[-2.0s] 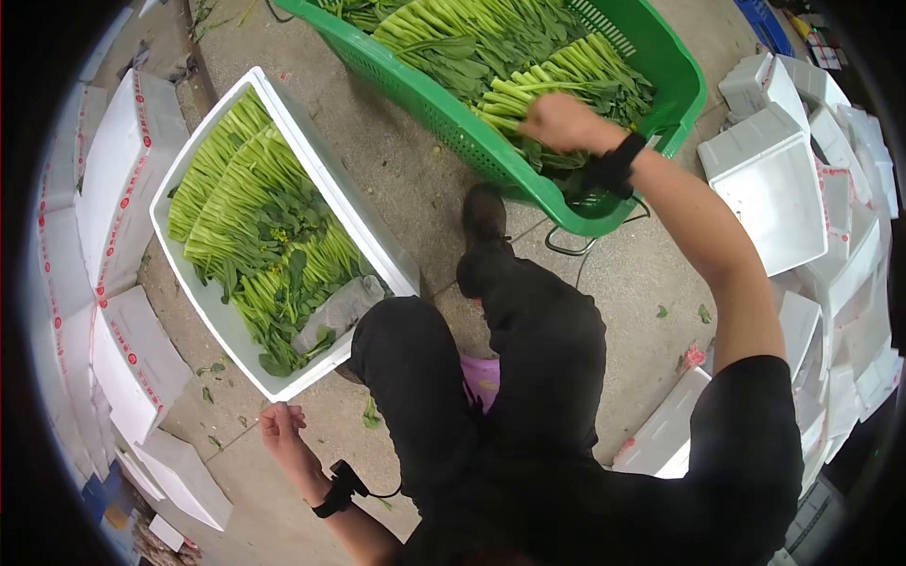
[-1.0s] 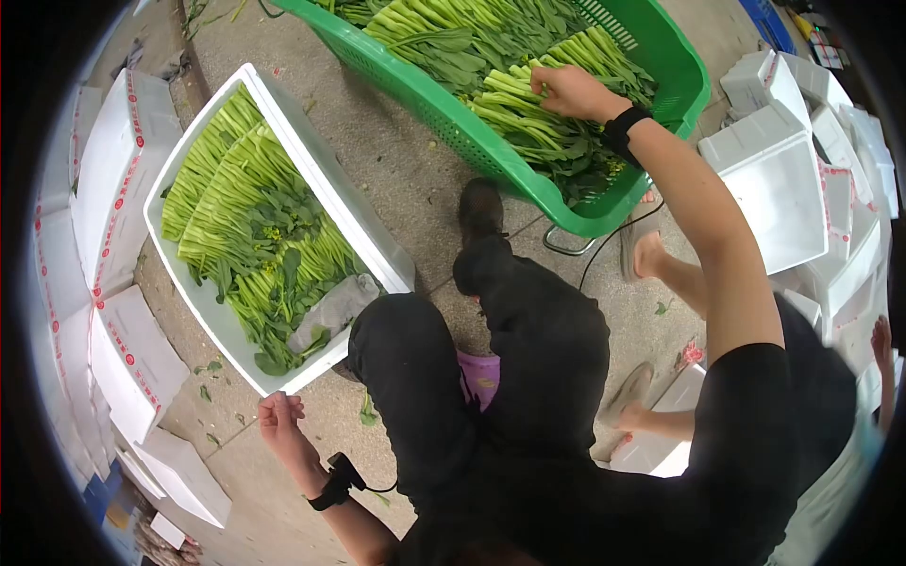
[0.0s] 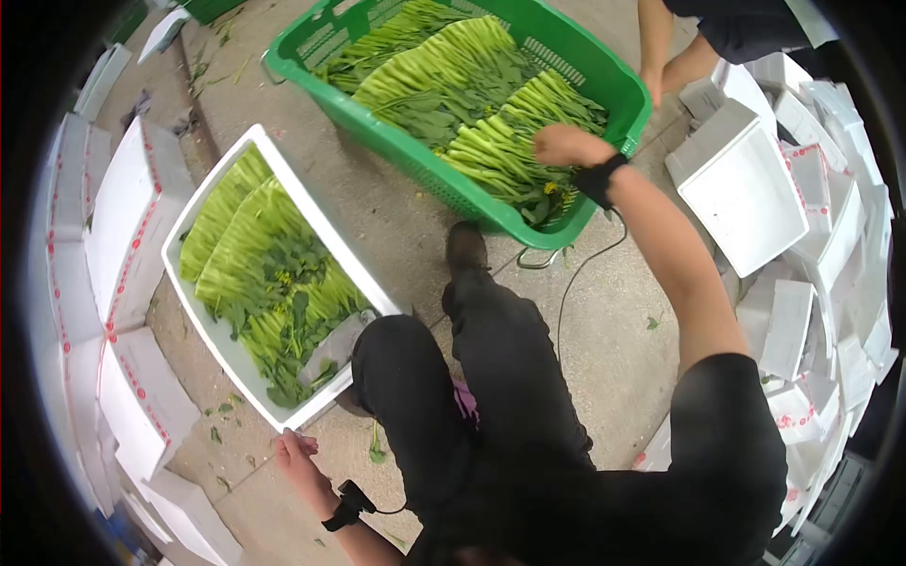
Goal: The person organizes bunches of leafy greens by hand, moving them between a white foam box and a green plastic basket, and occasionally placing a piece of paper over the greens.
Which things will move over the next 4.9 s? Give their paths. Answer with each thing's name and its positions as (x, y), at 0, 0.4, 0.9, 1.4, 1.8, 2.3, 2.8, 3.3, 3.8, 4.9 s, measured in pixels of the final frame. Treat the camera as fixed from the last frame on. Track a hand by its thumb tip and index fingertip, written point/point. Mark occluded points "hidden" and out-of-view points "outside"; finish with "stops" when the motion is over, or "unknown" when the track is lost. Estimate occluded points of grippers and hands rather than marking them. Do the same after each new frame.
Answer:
left hand: (286, 432)/(297, 439) (326, 483)/(320, 481) (317, 501)/(302, 498) (224, 463)/(212, 455) (239, 283)/(235, 275) (248, 258)/(242, 255) (230, 281)/(224, 274) (250, 258)/(243, 256) (251, 266)/(243, 262) (263, 195)/(257, 177)
right hand: (547, 157)/(549, 157) (621, 190)/(626, 168) (517, 173)/(517, 154) (273, 228)/(286, 210) (254, 245)/(254, 240) (246, 230)/(236, 224) (263, 181)/(267, 172) (268, 176)/(272, 170) (269, 176)/(273, 170) (289, 159)/(290, 152)

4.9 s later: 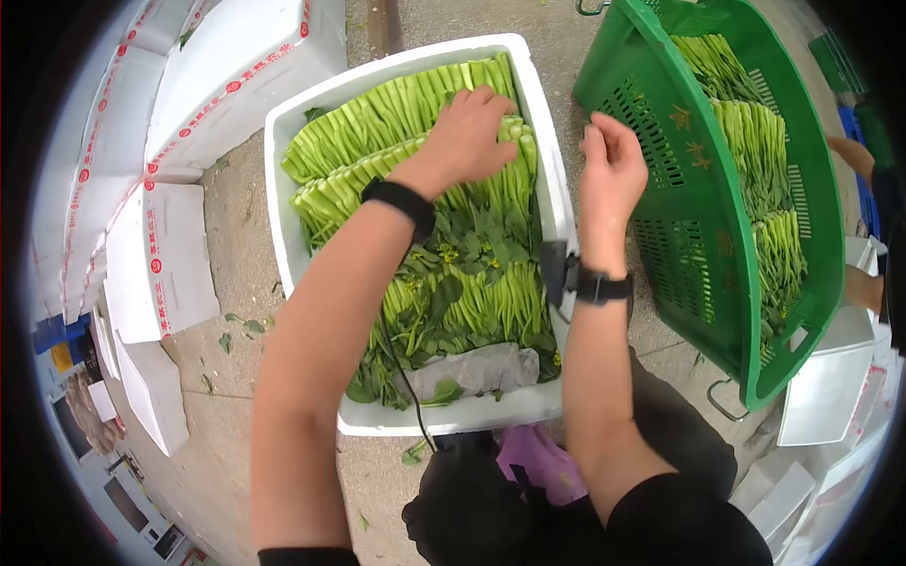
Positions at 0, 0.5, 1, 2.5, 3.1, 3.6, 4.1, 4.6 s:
large bunch of leafy greens: (442, 205) (406, 194) (395, 197) (407, 207) (413, 203) stops
left hand: (507, 144)/(506, 110) (526, 162)/(526, 129) (509, 208)/(519, 162) (366, 258)/(335, 247) (365, 259)/(325, 254) (384, 254)/(344, 246) (344, 256)/(331, 253) (339, 253)/(328, 256)
right hand: (590, 132)/(591, 121) (487, 221)/(541, 192) (494, 235)/(521, 185) (468, 240)/(489, 191) (461, 229)/(475, 192) stops

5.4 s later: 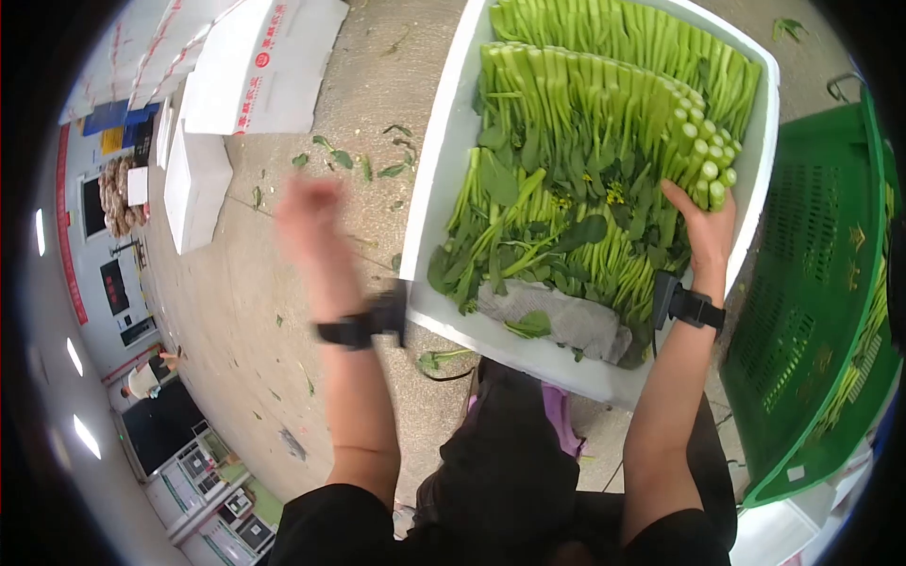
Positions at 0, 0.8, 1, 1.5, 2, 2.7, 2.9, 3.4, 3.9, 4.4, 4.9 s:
large bunch of leafy greens: (595, 127) (611, 131) (603, 125) (602, 121) (602, 120) (609, 148) (606, 152) (614, 157) (620, 148) (593, 259) hidden
left hand: (309, 185)/(323, 181) (584, 139)/(506, 123) (569, 122)/(483, 117) (562, 123)/(490, 113) (563, 114)/(538, 98) (541, 81)/(547, 85) (560, 101)/(570, 105) (539, 88)/(576, 98) (580, 138)/(595, 142) (509, 348)/(515, 274) unknown
right hand: (668, 183)/(691, 162) (660, 182)/(680, 156) (663, 183)/(681, 161) (663, 182)/(680, 162) (667, 180)/(684, 154) (697, 157)/(692, 137) (685, 148)/(672, 137) (731, 171)/(677, 144) (689, 179)/(664, 174) (701, 406)/(662, 260) unknown

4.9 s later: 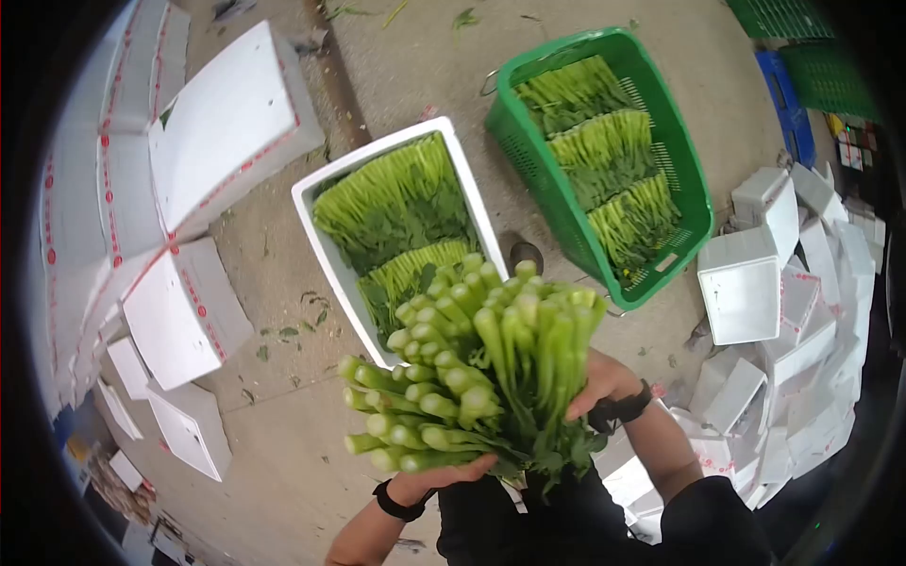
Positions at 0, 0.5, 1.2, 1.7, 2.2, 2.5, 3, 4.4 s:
large bunch of leafy greens: (488, 368) (621, 125) (575, 95) (573, 89) (573, 91) (573, 88) (580, 92) (590, 99)
left hand: (483, 453)/(485, 414) (635, 157)/(612, 140) (556, 114)/(516, 130) (582, 117)/(534, 114) (582, 110)/(567, 82) (589, 107)/(578, 74) (592, 132)/(584, 96) (553, 146)/(549, 131)
right hand: (566, 415)/(521, 346) (666, 138)/(631, 124) (615, 83)/(618, 70) (579, 69)/(588, 56) (581, 79)/(582, 59) (583, 78)/(582, 58) (605, 84)/(613, 70) (567, 108)/(563, 89)

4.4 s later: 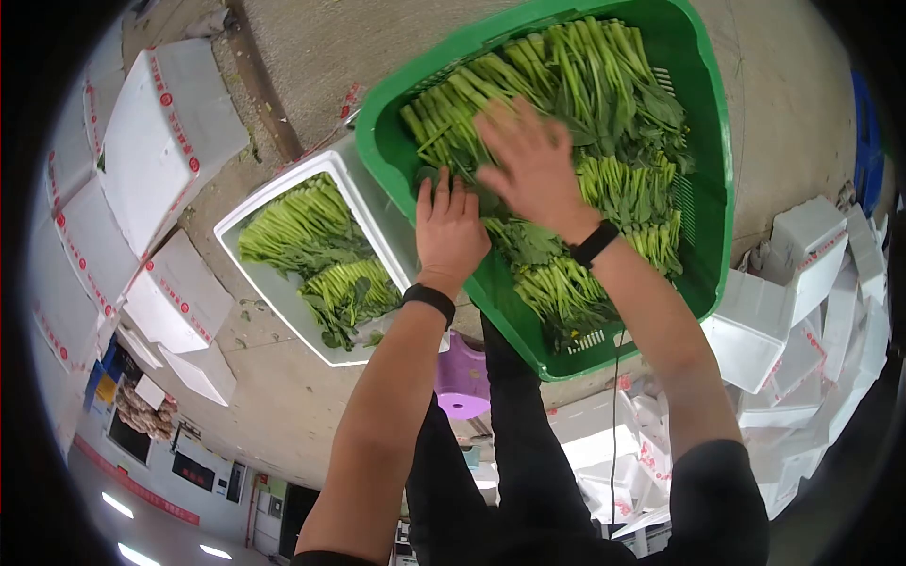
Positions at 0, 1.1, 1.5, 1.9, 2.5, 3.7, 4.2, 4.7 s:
gray paper-wrapped pack: (377, 330) (377, 330) (377, 330) (377, 330) (372, 332) (498, 488) hidden hidden
left hand: (471, 217)/(468, 190) (343, 338)/(336, 331) (355, 333)/(352, 325) (369, 336)/(364, 325) (394, 328)/(395, 321) (320, 455)/(310, 442) unknown
right hand: (507, 151)/(502, 114) (383, 314)/(386, 305) (386, 282)/(386, 276) (410, 305)/(413, 297) (396, 328)/(386, 318) (504, 489)/(519, 471) unknown

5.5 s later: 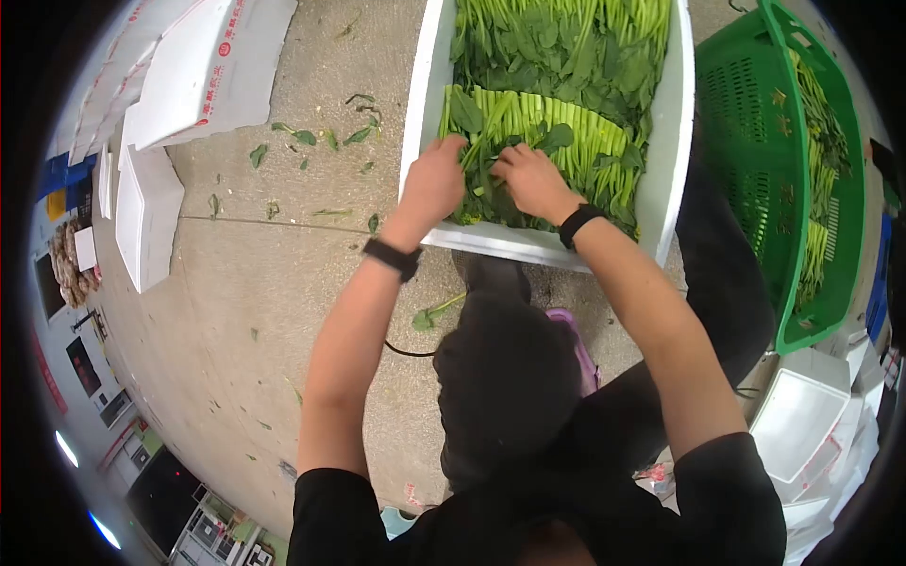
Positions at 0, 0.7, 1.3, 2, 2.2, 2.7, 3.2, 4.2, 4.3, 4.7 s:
left hand: (461, 166)/(460, 149) (536, 156)/(526, 144) (481, 130)/(454, 119) (499, 178)/(447, 168) (502, 174)/(440, 170) (509, 178)/(454, 169) (605, 133)/(606, 122) (607, 172)/(637, 186) (607, 177)/(632, 189) (602, 180)/(625, 186)
right hand: (516, 182)/(502, 172) (540, 112)/(536, 133) (521, 125)/(528, 106) (593, 160)/(616, 167) (599, 181)/(627, 194) (602, 197)/(626, 196) (632, 148)/(633, 157) (598, 187)/(629, 195) (593, 184)/(626, 193) (591, 203)/(631, 206)

